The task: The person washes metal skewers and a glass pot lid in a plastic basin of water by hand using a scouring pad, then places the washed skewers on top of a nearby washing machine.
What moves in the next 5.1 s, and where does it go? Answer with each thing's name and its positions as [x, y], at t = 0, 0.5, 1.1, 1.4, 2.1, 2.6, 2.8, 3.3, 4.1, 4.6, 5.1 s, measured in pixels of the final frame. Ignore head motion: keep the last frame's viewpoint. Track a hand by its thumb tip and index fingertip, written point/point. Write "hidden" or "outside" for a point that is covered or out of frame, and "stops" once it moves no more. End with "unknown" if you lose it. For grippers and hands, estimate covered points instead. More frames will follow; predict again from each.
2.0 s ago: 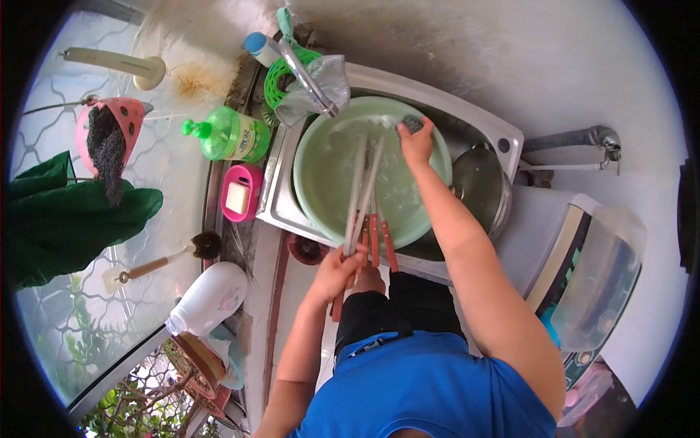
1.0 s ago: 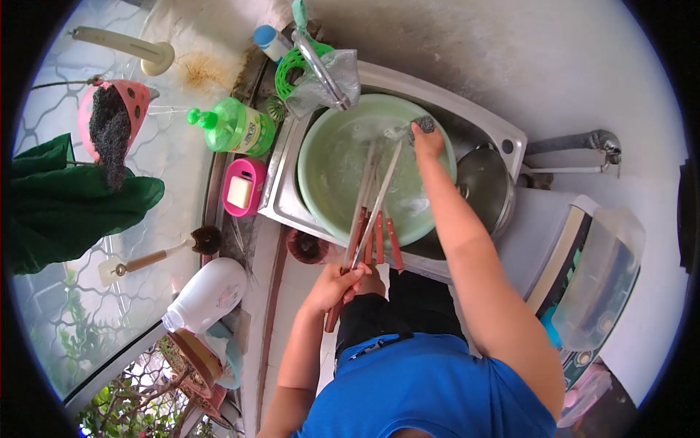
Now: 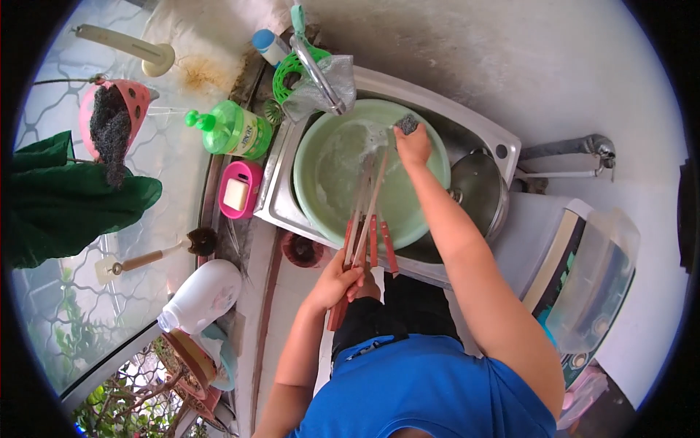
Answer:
steel wool scouring pad: [407, 125] [360, 207] [399, 159] [398, 191] [396, 187] [396, 187] [396, 187] hidden hidden hidden hidden
pair of wooden-handled metal skewers: [360, 228] [361, 199] [344, 231] [364, 179] [370, 170] [500, 164] [543, 170] [558, 394] [539, 383] hidden hidden
left hand: [362, 268]/[361, 262] [357, 223]/[351, 219] [347, 263]/[346, 258] [364, 199]/[373, 198] [375, 187]/[374, 180] [401, 253]/[401, 248] [408, 232]/[407, 239] [436, 198]/[435, 203] [419, 195]/[418, 197] [353, 208]/[342, 202] [351, 222]/[344, 215]
right hand: [397, 131]/[406, 131] [352, 209]/[352, 198] [396, 166]/[413, 144] [393, 184]/[397, 178] [381, 169]/[368, 174] [485, 168]/[472, 164] [538, 206]/[532, 205] [553, 395]/[551, 394] [535, 379]/[544, 381] [437, 226]/[436, 217] [379, 194]/[375, 173]

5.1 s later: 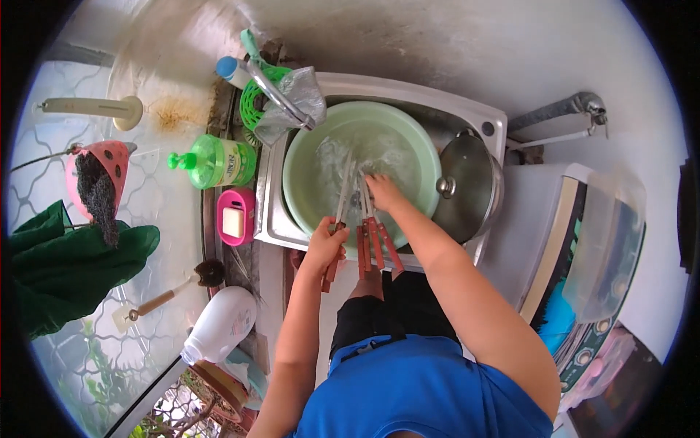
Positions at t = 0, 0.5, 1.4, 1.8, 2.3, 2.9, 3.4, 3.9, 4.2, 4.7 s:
steel wool scouring pad: hidden [369, 195] [395, 146] [379, 189] [348, 202] [384, 157] [384, 187] [360, 189] [388, 144] [363, 204]
pair of wooden-handled metal skewers: [340, 215] [349, 195] [346, 208] [338, 208] [348, 201] [346, 234] [334, 218] [359, 203] [349, 235] [343, 206]
left hand: [348, 229]/[340, 224] [361, 216]/[359, 204] [363, 242]/[351, 245] [355, 233]/[349, 236] [359, 244]/[355, 233] [348, 291]/[341, 282] [343, 264]/[341, 257] [369, 248]/[366, 244] [358, 297]/[352, 294] [352, 243]/[355, 239]
right hand: [373, 195]/[365, 175] [378, 193]/[370, 191] [385, 143]/[419, 125] [376, 183]/[379, 176] [334, 204]/[338, 204] [383, 168]/[396, 143] [386, 189]/[385, 173] [350, 184]/[354, 172] [379, 134]/[388, 124] [356, 196]/[358, 182]

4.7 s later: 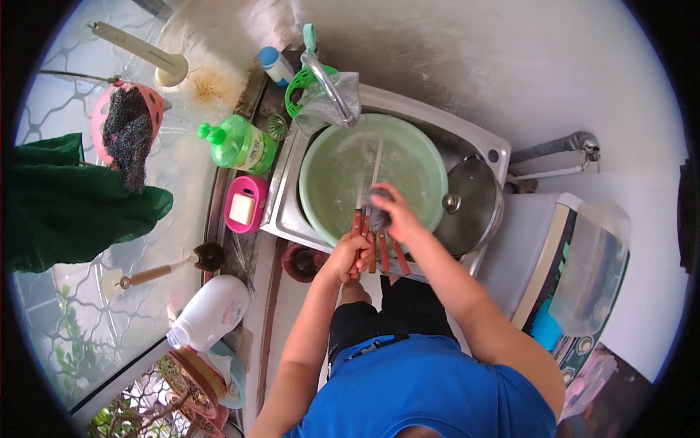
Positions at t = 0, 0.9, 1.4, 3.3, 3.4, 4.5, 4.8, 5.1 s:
steel wool scouring pad: [378, 208] [399, 198] [399, 198] [399, 198] [399, 198] [383, 194] [396, 199] [378, 203]
pair of wooden-handled metal skewers: [363, 205] [361, 204] [532, 210] [539, 378] [539, 378] hidden hidden hidden
pair of wooden-handled metal skewers: hidden hidden hidden hidden hidden [366, 222] [359, 217] [364, 206]
left hand: [365, 242]/[368, 239] [347, 267]/[347, 265] [443, 251]/[443, 243] [435, 246]/[436, 243] [432, 242]/[433, 240] [378, 238]/[364, 233] [365, 242]/[362, 238] [364, 218]/[373, 226]
right hand: [373, 199]/[375, 187] [382, 185]/[366, 191] [512, 242]/[512, 229] [531, 366]/[539, 365] [530, 364]/[538, 363] [391, 211]/[384, 190] [401, 203]/[401, 186] [387, 212]/[389, 190]

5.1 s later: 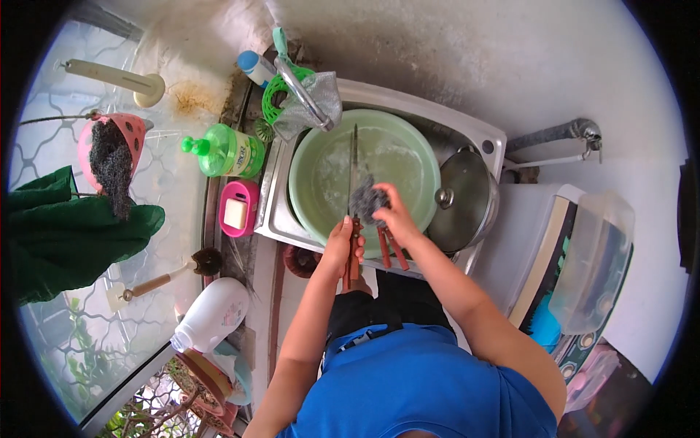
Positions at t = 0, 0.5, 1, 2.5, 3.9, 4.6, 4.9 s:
steel wool scouring pad: [367, 201] [382, 167] [395, 147] [400, 182] [390, 199] [408, 138] [410, 183]
pair of wooden-handled metal skewers: [353, 206] [363, 219] [342, 241] [339, 219] [359, 209] [360, 230] [352, 211]
left hand: [354, 218]/[364, 225] [363, 236]/[367, 247] [334, 269]/[342, 283] [351, 245]/[346, 247] [361, 236]/[359, 233] [346, 274]/[340, 264] [353, 250]/[350, 243]
right hand: [378, 210]/[379, 188] [380, 153]/[389, 156] [398, 133]/[410, 135] [398, 187]/[404, 180] [380, 193]/[379, 194] [391, 138]/[404, 140] [401, 180]/[408, 170]

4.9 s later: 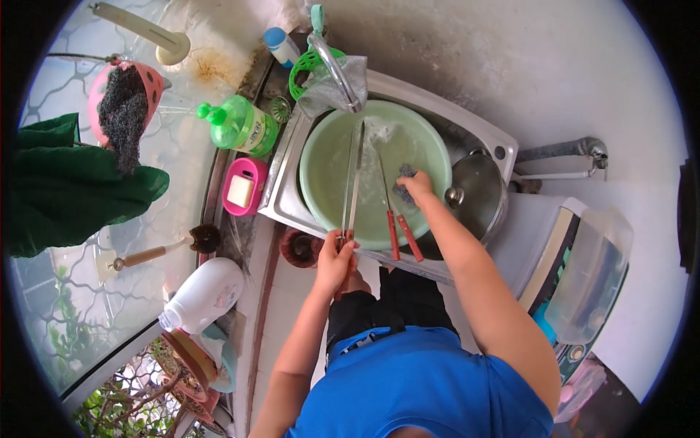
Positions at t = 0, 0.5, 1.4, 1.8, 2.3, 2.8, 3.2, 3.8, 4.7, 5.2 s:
steel wool scouring pad: [405, 184] [375, 151] [380, 183] [380, 183] [380, 183] [380, 183] [380, 183] [380, 183] [380, 183] [377, 192]
pair of wooden-handled metal skewers: [350, 206] [354, 213] [434, 200] [517, 231] [573, 340] [516, 386] [518, 378] hidden hidden hidden
pair of wooden-handled metal skewers: [393, 210] [393, 210] [393, 210] [393, 210] [393, 210] [393, 210] [393, 210] [381, 212] [366, 215] [360, 194]
left hand: [349, 245]/[346, 238] [355, 243]/[348, 231] [409, 250]/[427, 227] [452, 252]/[455, 252] [497, 308]/[497, 303] [474, 336]/[474, 332] [468, 323]/[466, 320] [447, 255]/[445, 251] [370, 219]/[372, 220] [361, 227]/[361, 218]
right hand: [396, 180]/[404, 170] [366, 155]/[375, 156] [444, 196]/[414, 185] [520, 233]/[510, 219] [565, 340]/[568, 326] [513, 386]/[522, 384] [523, 375]/[533, 372] [509, 317]/[511, 318] [379, 220]/[372, 223] [379, 199]/[376, 180]

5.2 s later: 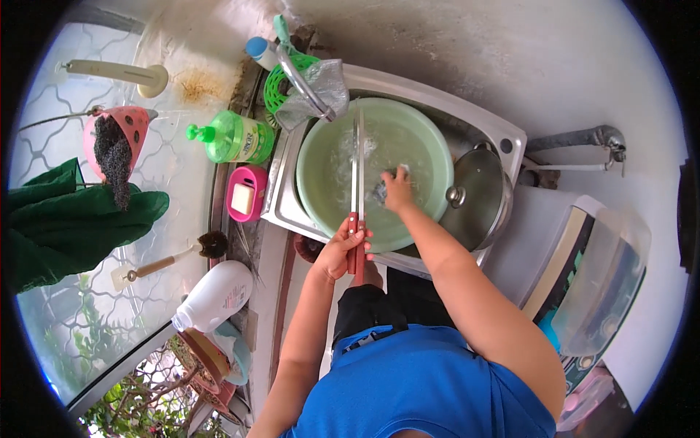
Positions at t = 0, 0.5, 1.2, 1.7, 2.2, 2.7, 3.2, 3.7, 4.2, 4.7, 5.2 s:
steel wool scouring pad: [383, 189] [365, 205] [387, 166] [359, 193] [392, 182] [377, 176] [374, 196] stops
pair of wooden-handled metal skewers: [357, 197] [360, 202] [318, 233] [348, 222] [330, 225] [351, 233] [336, 226] [431, 229] [506, 277] [549, 392] [541, 372]
left hand: [358, 231]/[360, 221] [361, 222]/[361, 224] [321, 268]/[324, 270] [347, 245]/[350, 251] [333, 256]/[335, 259] [342, 268]/[342, 267] [332, 260]/[329, 234] [374, 272]/[377, 261] [421, 317]/[420, 308] [460, 343]/[463, 335] [460, 339]/[460, 332]
right hand: [385, 197]/[381, 177] [361, 205]/[367, 187] [380, 170]/[400, 156] [351, 182]/[354, 182] [382, 177]/[391, 172] [366, 162]/[368, 165] [362, 196]/[357, 192] [434, 227]/[424, 215] [481, 297]/[475, 288] [544, 391]/[546, 384] [539, 369]/[547, 370]

